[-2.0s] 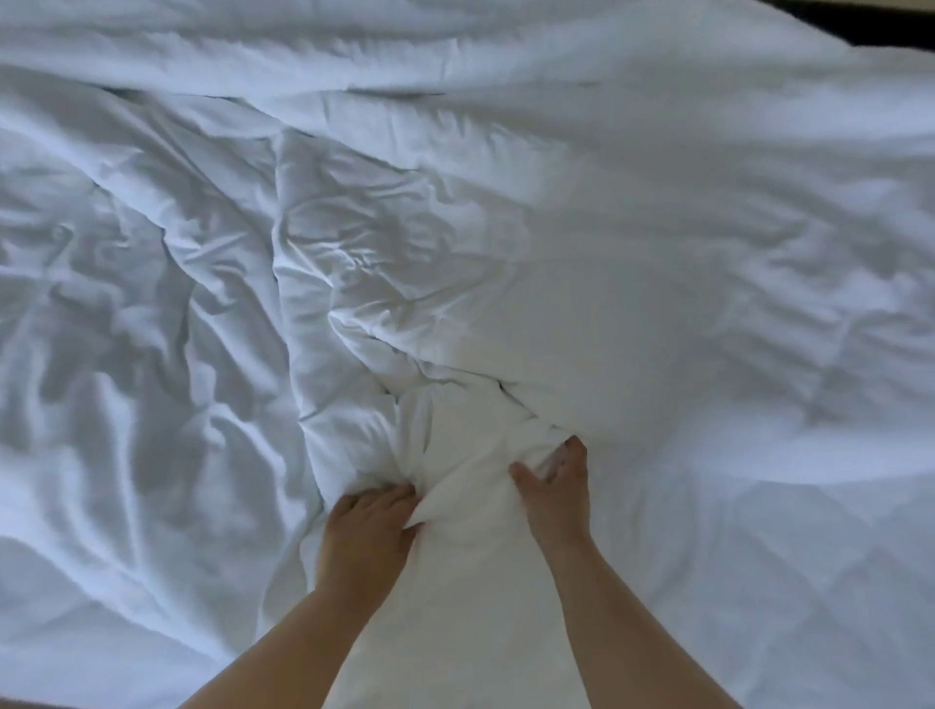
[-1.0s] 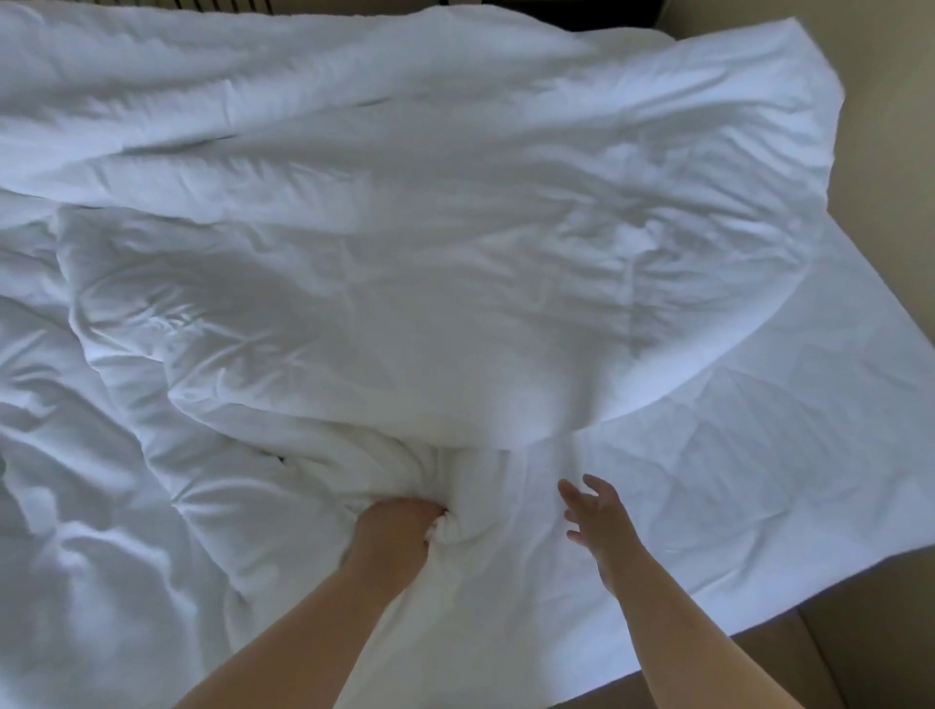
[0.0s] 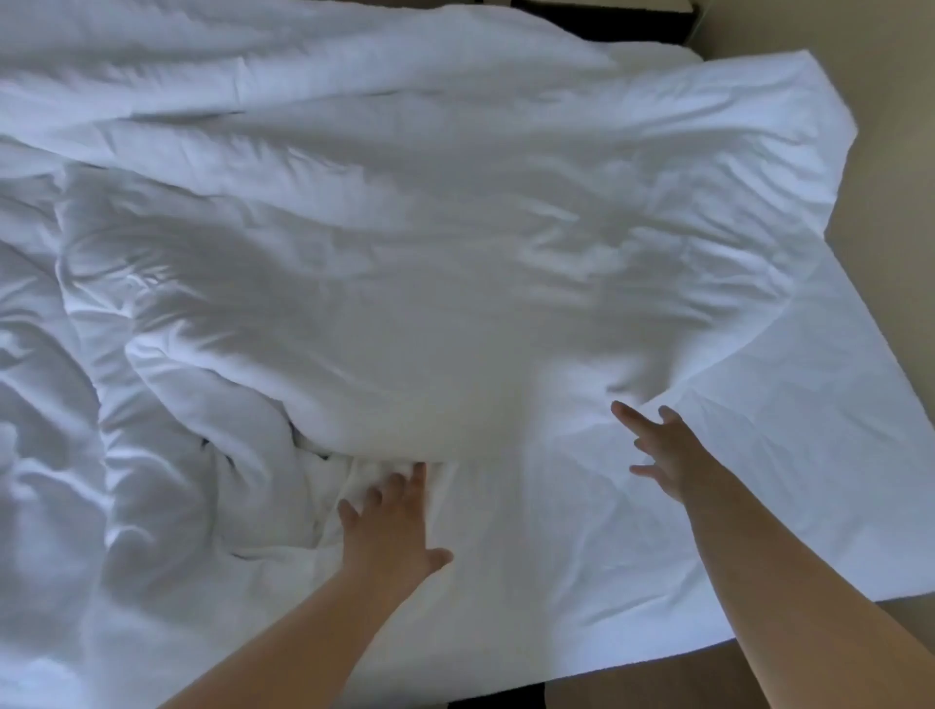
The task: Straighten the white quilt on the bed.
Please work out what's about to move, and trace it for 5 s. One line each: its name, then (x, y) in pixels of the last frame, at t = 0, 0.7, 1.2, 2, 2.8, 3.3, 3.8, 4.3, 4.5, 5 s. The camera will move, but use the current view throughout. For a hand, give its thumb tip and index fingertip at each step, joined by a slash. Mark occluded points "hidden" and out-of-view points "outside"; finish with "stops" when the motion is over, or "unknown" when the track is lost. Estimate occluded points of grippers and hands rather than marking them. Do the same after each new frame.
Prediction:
white quilt: (263, 263) (328, 275) (329, 345) (429, 380) (416, 334) (390, 277) (398, 244) (408, 262) (503, 290) (729, 408)
left hand: (449, 545)/(412, 449) (535, 575)/(540, 575) outside/(577, 686) (737, 692)/(645, 651) (549, 473)/(516, 478) (488, 353)/(425, 339) (528, 374)/(495, 328) (516, 401)/(474, 338) (565, 400)/(521, 344) (853, 647)/(804, 557)
right hand: (608, 404)/(653, 406) (564, 277)/(575, 225) (578, 467)/(534, 488) (676, 646)/(655, 601) (701, 359)/(687, 368) (670, 158)/(667, 130) (646, 340)/(654, 338) (619, 397)/(614, 407) (773, 428)/(761, 416) outside

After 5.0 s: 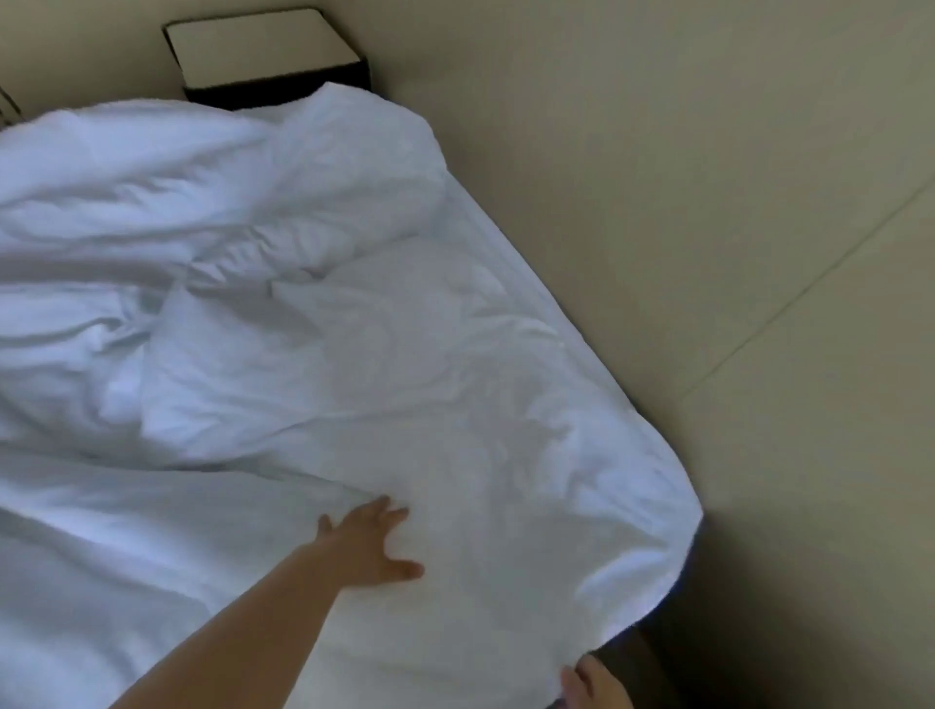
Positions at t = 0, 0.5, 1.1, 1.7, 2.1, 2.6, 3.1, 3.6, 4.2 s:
white quilt: (248, 380) (264, 351) (312, 268) (261, 269) (244, 252) (86, 407) (86, 407) outside outside
left hand: (424, 559)/(406, 489) (410, 488)/(397, 467) (339, 372)/(328, 348) (405, 361)/(397, 371) (327, 429)/(300, 406) (207, 483)/(195, 491) outside outside unknown
right hand: (540, 650)/(553, 637) (560, 433)/(580, 409) (518, 317)/(525, 315) (438, 310)/(471, 285) (535, 243)/(548, 221) (353, 346)/(343, 294) outside outside outside

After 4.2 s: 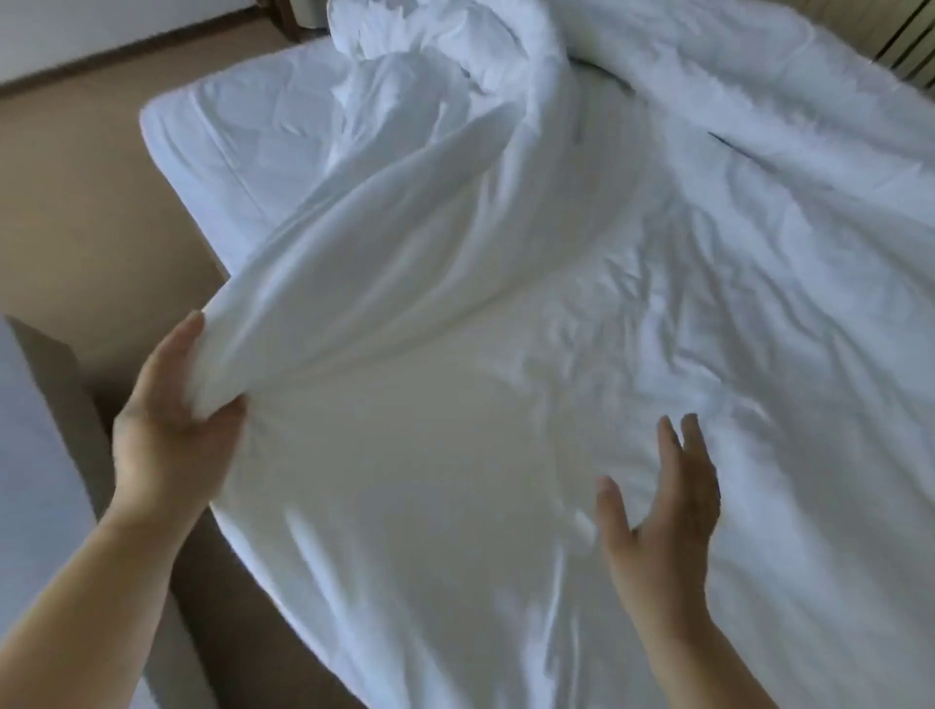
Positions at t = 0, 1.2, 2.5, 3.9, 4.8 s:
white quilt: (643, 322) (471, 126) (289, 47) (232, 26) (209, 12)
left hand: (250, 390)/(200, 311) (273, 175)/(275, 164) (154, 84)/(163, 103) (159, 38)/(168, 51) (129, 32)/(144, 38)
right hand: (603, 461)/(657, 411) (352, 228)/(388, 237) (256, 140)/(300, 130) (144, 91)/(209, 102) (151, 105)/(187, 107)

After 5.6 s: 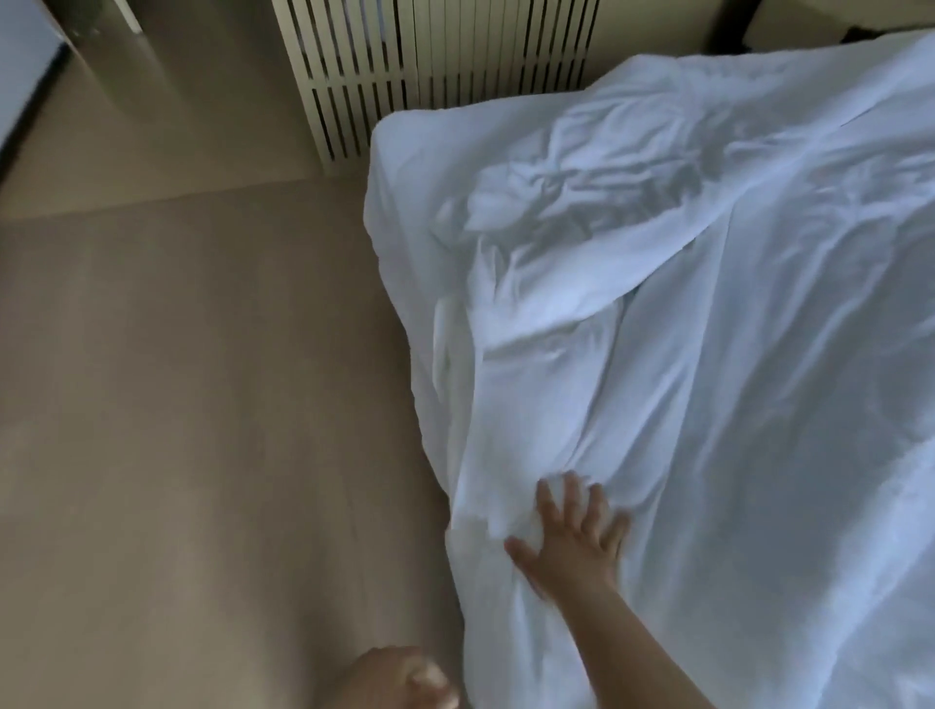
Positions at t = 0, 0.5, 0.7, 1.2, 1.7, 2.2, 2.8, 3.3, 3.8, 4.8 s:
white quilt: (745, 365) (745, 365) (745, 365) (745, 365) (755, 360) (708, 294) (678, 315) (701, 323) (689, 254) (606, 304)
left hand: (464, 656)/(458, 669) (486, 313)/(487, 272) (491, 306)/(506, 293) (485, 163)/(478, 159) (517, 123)/(518, 118) (399, 130)/(403, 138) (483, 85)/(491, 89) (532, 49)/(538, 54) (421, 44)/(417, 50) (432, 73)/(429, 105)
right hand: (509, 516)/(546, 458) (510, 455)/(535, 469) (558, 320)/(577, 344) (501, 279)/(541, 259) (514, 245)/(541, 240) (394, 203)/(436, 205) (464, 112)/(507, 123) (465, 106)/(511, 139) (440, 98)/(470, 110) (459, 140)/(483, 149)

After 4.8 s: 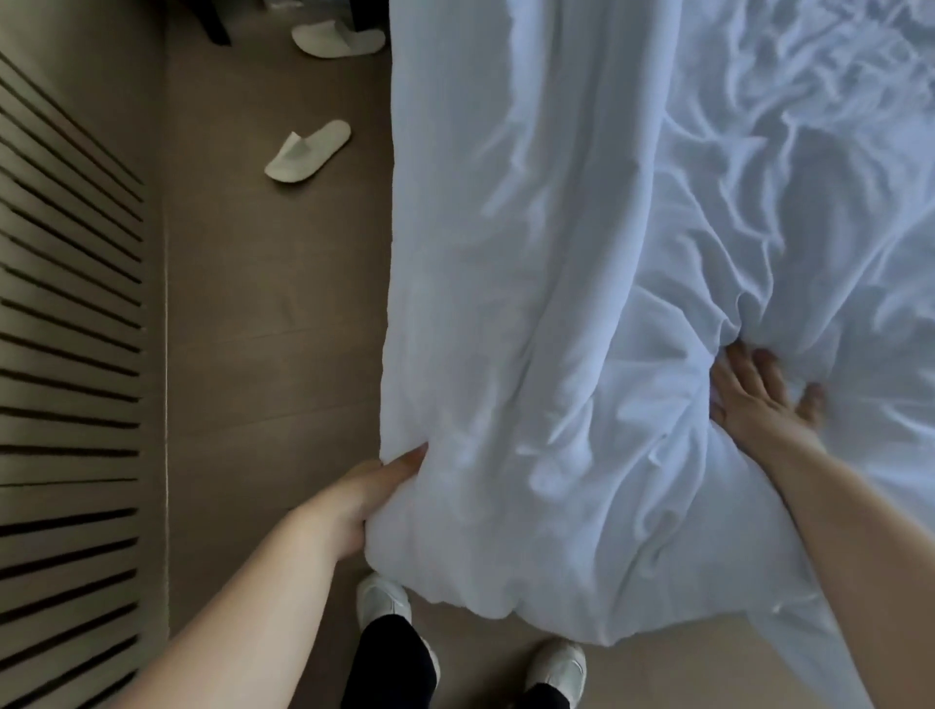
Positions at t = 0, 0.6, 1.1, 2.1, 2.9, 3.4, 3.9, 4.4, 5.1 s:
white quilt: (701, 234) (761, 248) outside outside outside outside outside outside outside
left hand: (459, 437)/(445, 453) (313, 598)/(253, 560) outside outside (745, 247)/(784, 148) outside/(925, 273) outside outside/(924, 411) (846, 272)/(833, 253)
right hand: (690, 389)/(703, 339) (797, 554)/(798, 465) outside/(854, 669) outside outside outside outside outside outside

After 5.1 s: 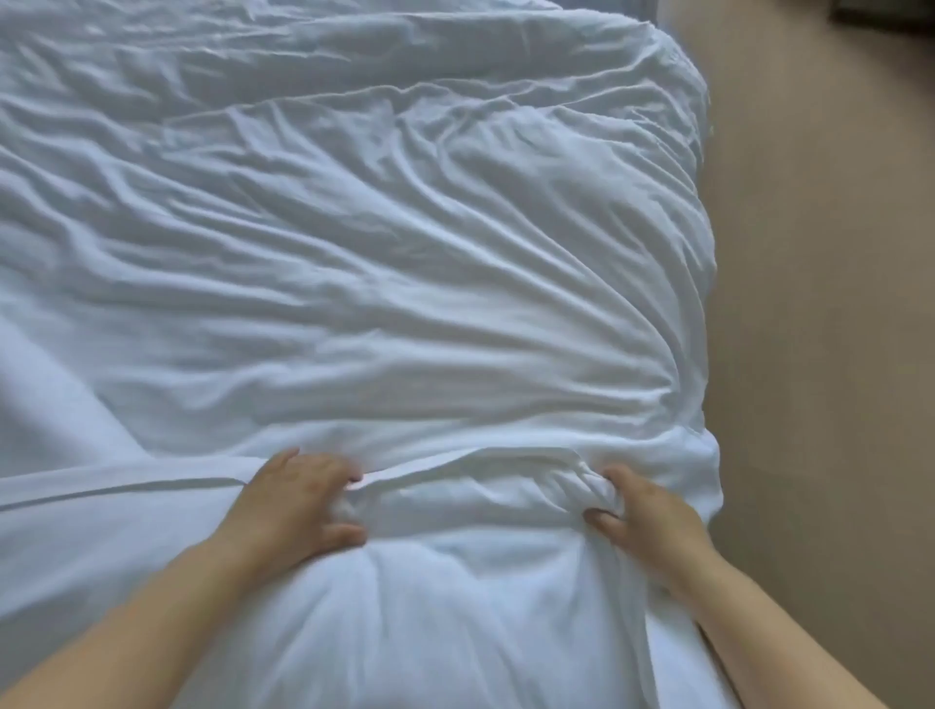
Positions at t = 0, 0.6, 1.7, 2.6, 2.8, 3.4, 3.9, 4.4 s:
white quilt: (336, 322) (193, 181) outside outside outside outside outside outside
left hand: (385, 536)/(379, 459) (139, 184)/(123, 225) outside outside outside outside outside outside
right hand: (581, 497)/(591, 465) (720, 341)/(720, 328) (262, 621)/(325, 505) outside outside outside outside outside

